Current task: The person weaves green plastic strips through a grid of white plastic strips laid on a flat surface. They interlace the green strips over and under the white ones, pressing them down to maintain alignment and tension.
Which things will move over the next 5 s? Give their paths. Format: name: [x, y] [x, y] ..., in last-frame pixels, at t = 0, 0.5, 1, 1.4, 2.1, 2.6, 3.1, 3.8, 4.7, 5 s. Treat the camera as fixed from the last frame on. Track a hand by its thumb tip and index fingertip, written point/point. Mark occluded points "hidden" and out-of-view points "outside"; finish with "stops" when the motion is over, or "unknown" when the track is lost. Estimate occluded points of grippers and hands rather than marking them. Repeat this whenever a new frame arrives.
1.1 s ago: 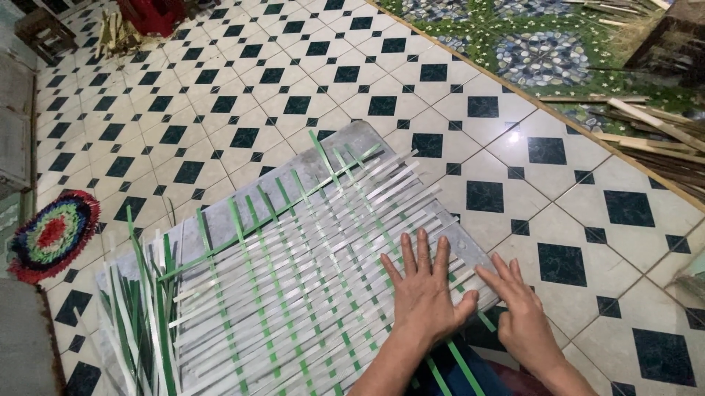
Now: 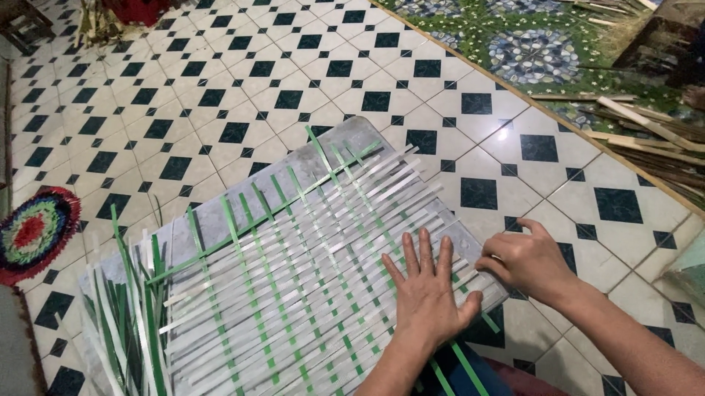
left hand: [479, 290]/[446, 237] [466, 277]/[445, 234] [469, 278]/[447, 233] [468, 278]/[448, 232] [465, 275]/[444, 230] stops
right hand: [479, 265]/[485, 257] [495, 279]/[490, 272] [492, 278]/[485, 275] [502, 280]/[493, 272] [500, 284]/[492, 276] [498, 284]/[491, 276] [499, 286]/[491, 279] [502, 285]/[493, 279] [506, 288]/[499, 285] [505, 274]/[498, 265]

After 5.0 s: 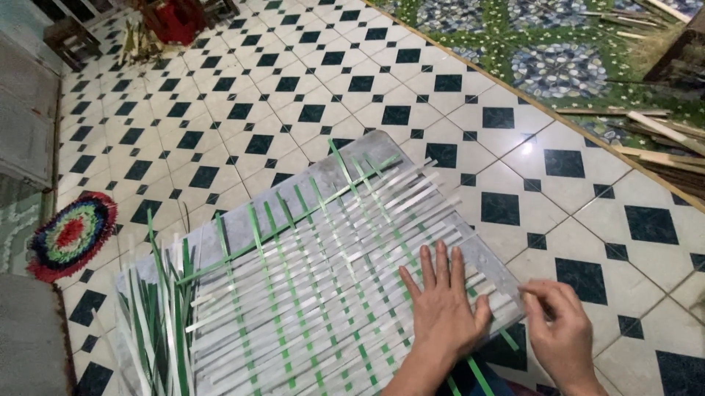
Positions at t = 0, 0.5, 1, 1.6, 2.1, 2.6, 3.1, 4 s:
woven mat of white and green plastic strips: [336, 286] [338, 271] [348, 268] [347, 263] [336, 262] [321, 268] [314, 281] [325, 273]
left hand: [486, 293]/[456, 249] [484, 282]/[446, 236] [494, 276]/[457, 229] [455, 273]/[430, 230] [448, 273]/[423, 230] [431, 268]/[422, 243] [426, 274]/[417, 249] [453, 275]/[427, 236]
right hand: [529, 298]/[521, 289] [488, 280]/[478, 261] [487, 272]/[480, 244] [498, 262]/[491, 243] [471, 241]/[473, 247] [458, 241]/[470, 252] [456, 247]/[463, 251] [473, 241]/[476, 239]

